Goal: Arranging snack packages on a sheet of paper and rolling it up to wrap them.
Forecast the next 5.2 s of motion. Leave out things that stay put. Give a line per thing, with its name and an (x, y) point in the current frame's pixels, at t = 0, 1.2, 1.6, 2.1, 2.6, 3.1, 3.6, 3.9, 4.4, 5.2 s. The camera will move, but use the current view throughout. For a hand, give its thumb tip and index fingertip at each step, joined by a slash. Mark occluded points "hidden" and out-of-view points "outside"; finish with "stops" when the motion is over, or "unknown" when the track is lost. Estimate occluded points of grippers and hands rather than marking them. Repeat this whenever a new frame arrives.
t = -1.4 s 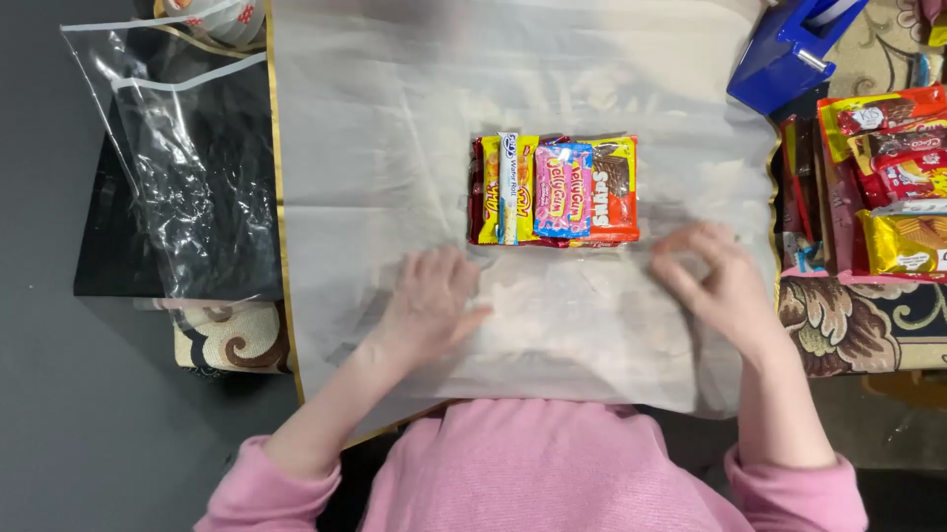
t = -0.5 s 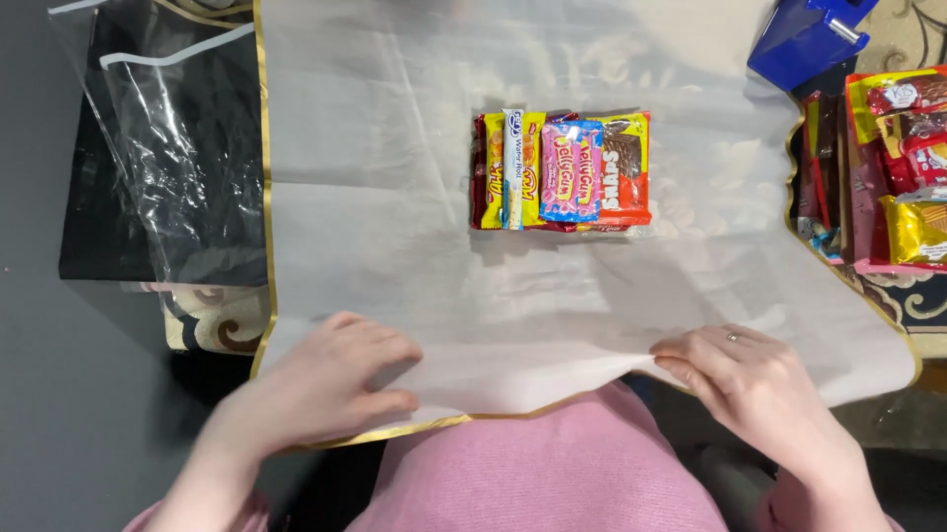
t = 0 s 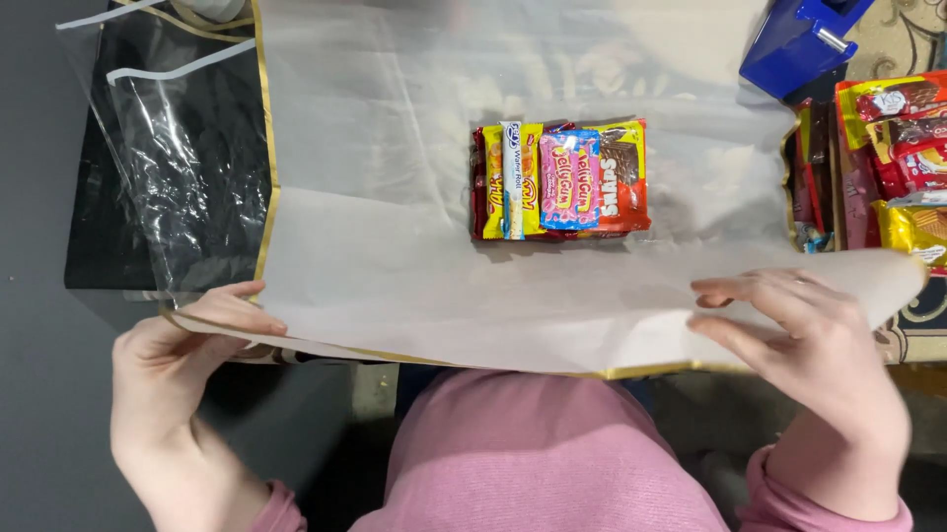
translucent gold-edged wrapping paper: (525, 251) (521, 173) (522, 168) stops
left hand: (242, 331)/(258, 332) (273, 275)/(284, 288) (293, 275)/(284, 242) (487, 285)/(450, 216) (503, 262)/(458, 195) (506, 259)/(459, 192) (503, 259)/(458, 192) (486, 253)/(437, 191) (486, 252)/(431, 191) (394, 235)/(308, 190)
right hand: (697, 326)/(713, 302) (804, 308)/(795, 319) (755, 282)/(773, 300) (762, 277)/(811, 262) (659, 187)/(665, 163) (600, 256)/(652, 161) (597, 250)/(649, 157) (625, 230)/(684, 151) (631, 250)/(700, 169) (634, 244)/(694, 164)

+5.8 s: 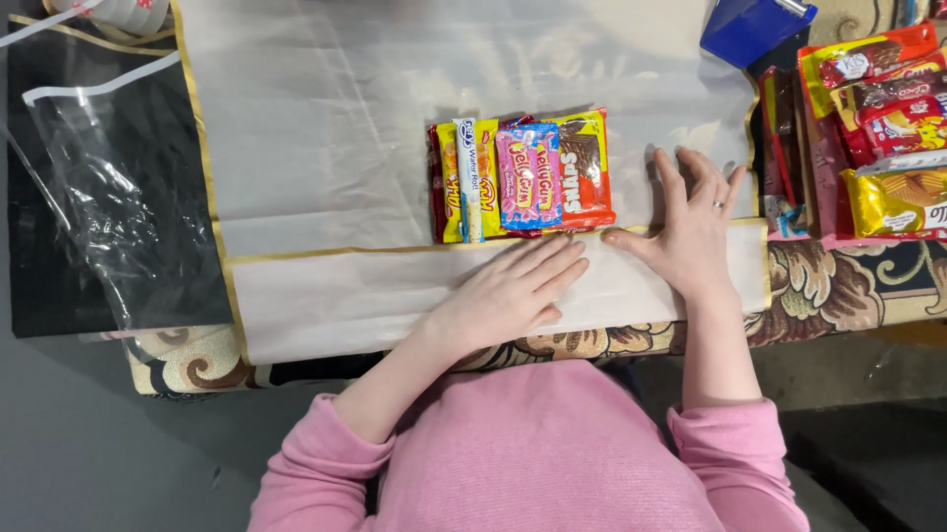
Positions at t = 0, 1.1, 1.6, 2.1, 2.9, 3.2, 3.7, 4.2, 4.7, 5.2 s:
left hand: (559, 312)/(584, 262) (560, 326)/(576, 261) (559, 326)/(576, 260) (558, 327)/(575, 260) (422, 314)/(416, 253) (400, 286)/(384, 235) (472, 317)/(467, 259) (477, 321)/(460, 266) (423, 345)/(423, 298) (334, 341)/(352, 322)
right hand: (598, 243)/(659, 149) (612, 218)/(657, 153) (631, 217)/(672, 151) (606, 236)/(626, 186) (593, 242)/(625, 185) (593, 241)/(625, 184) (616, 241)/(638, 187) (693, 228)/(693, 218) (641, 326)/(634, 288) (666, 311)/(652, 296)

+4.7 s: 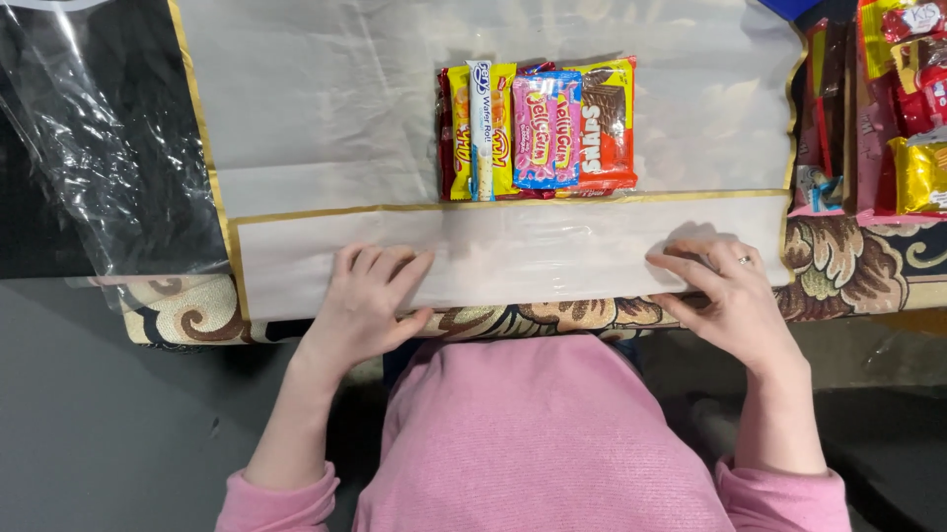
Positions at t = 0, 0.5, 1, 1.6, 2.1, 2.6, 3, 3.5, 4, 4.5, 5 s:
translucent gold-edged wrapping paper: (496, 126) (500, 122) (501, 118) (498, 116) (500, 112) (494, 111) (491, 111) (497, 111) (501, 108) stops
left hand: (428, 305)/(429, 256) (335, 297)/(354, 278) (335, 264)/(328, 269) (394, 261)/(426, 225) (560, 319)/(586, 257) (560, 327)/(588, 257) (560, 325)/(588, 257) (482, 315)/(500, 253) (363, 239)/(344, 189) (385, 271)/(387, 254) (390, 262)/(382, 247)
right hand: (656, 298)/(653, 258) (685, 283)/(671, 268) (678, 259)/(685, 243) (672, 250)/(689, 244) (671, 251)/(689, 246) (677, 223)/(677, 184) (787, 181)/(791, 151) (805, 178)/(800, 153) (795, 175)/(792, 149) (711, 201)/(715, 195) (634, 248)/(632, 240)

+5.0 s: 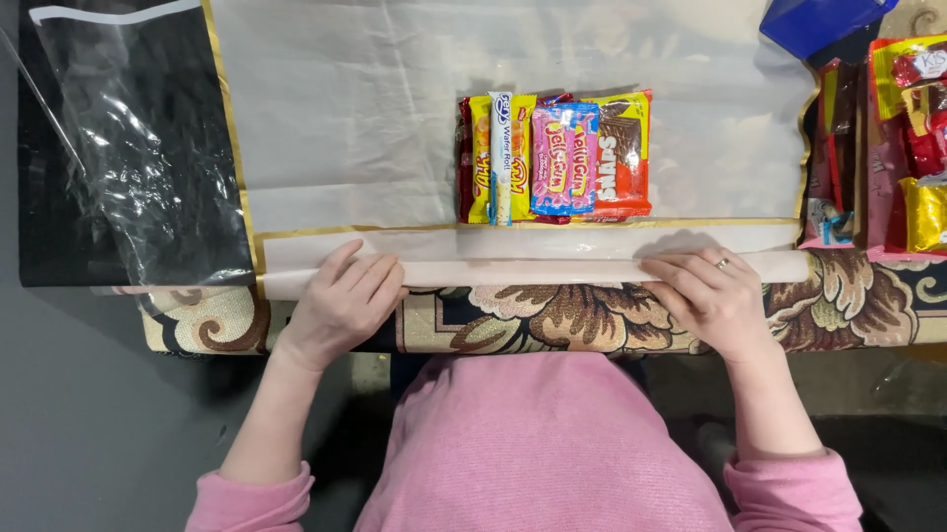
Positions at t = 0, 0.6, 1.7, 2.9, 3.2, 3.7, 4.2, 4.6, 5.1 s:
left hand: (404, 282)/(398, 267) (362, 237)/(327, 254) (515, 301)/(521, 242) (431, 289)/(430, 226) (448, 282)/(439, 230) (461, 239)/(434, 237) (456, 238)/(440, 233) (457, 237)/(440, 233) (476, 240)/(433, 234)
right hand: (645, 275)/(643, 266) (648, 238)/(662, 241) (636, 227)/(672, 220) (676, 278)/(672, 225) (652, 277)/(672, 223) (601, 250)/(597, 244) (496, 258)/(494, 254) (490, 254)/(490, 247) (490, 247)/(496, 245)

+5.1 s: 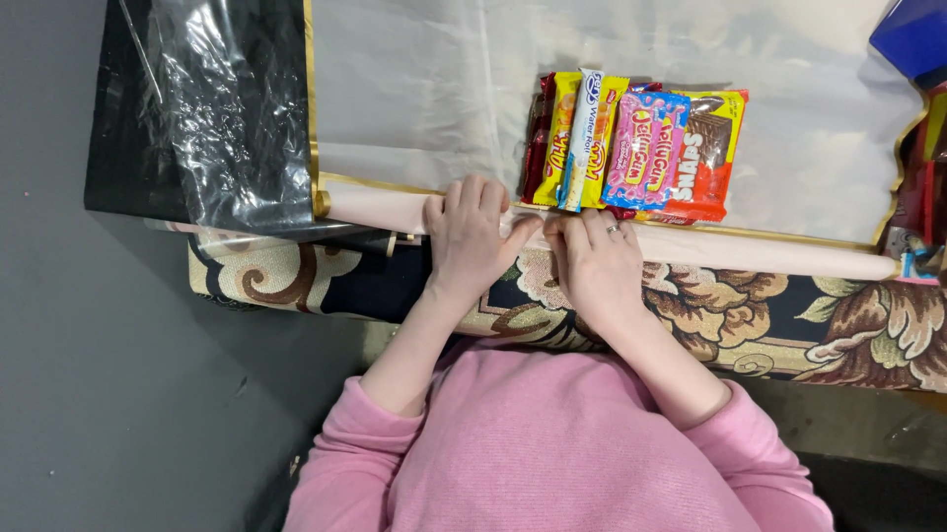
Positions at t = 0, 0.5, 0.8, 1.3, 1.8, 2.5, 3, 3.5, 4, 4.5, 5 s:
left hand: (540, 224)/(499, 212) (530, 227)/(499, 214) (532, 249)/(502, 217) (503, 219)/(505, 213) (503, 217)/(507, 210) (506, 221)/(510, 221) (504, 237)/(495, 241) (504, 241)/(497, 241) (501, 243)/(490, 249) (493, 235)/(482, 238) (501, 242)/(488, 234)
right hand: (551, 233)/(559, 232) (548, 244)/(553, 237) (549, 240)/(553, 239) (567, 235)/(564, 245) (513, 239)/(515, 237) (514, 237)/(522, 233) (519, 231)/(522, 233) (511, 237)/(511, 234) (523, 238)/(525, 237) (523, 241)/(515, 245) (528, 244)/(532, 241)

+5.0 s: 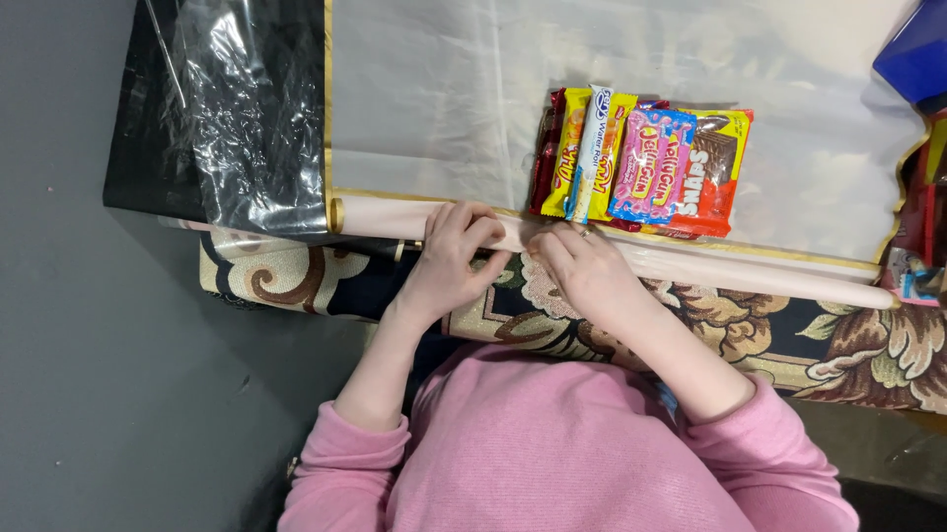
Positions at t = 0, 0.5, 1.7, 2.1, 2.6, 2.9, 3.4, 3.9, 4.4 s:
left hand: (509, 251)/(496, 242) (515, 237)/(502, 239) (526, 248)/(519, 239) (527, 247)/(517, 241) (525, 247)/(517, 239) (524, 247)/(516, 240) (544, 254)/(540, 248) (537, 238)/(537, 250) (543, 239)/(538, 246)
right hand: (535, 254)/(539, 250) (557, 268)/(548, 263) (547, 255)/(547, 252) (556, 261)/(547, 251) (554, 257)/(550, 255) (559, 262)/(552, 262) (556, 261)/(550, 245) (564, 261)/(555, 255) (574, 271)/(563, 265)

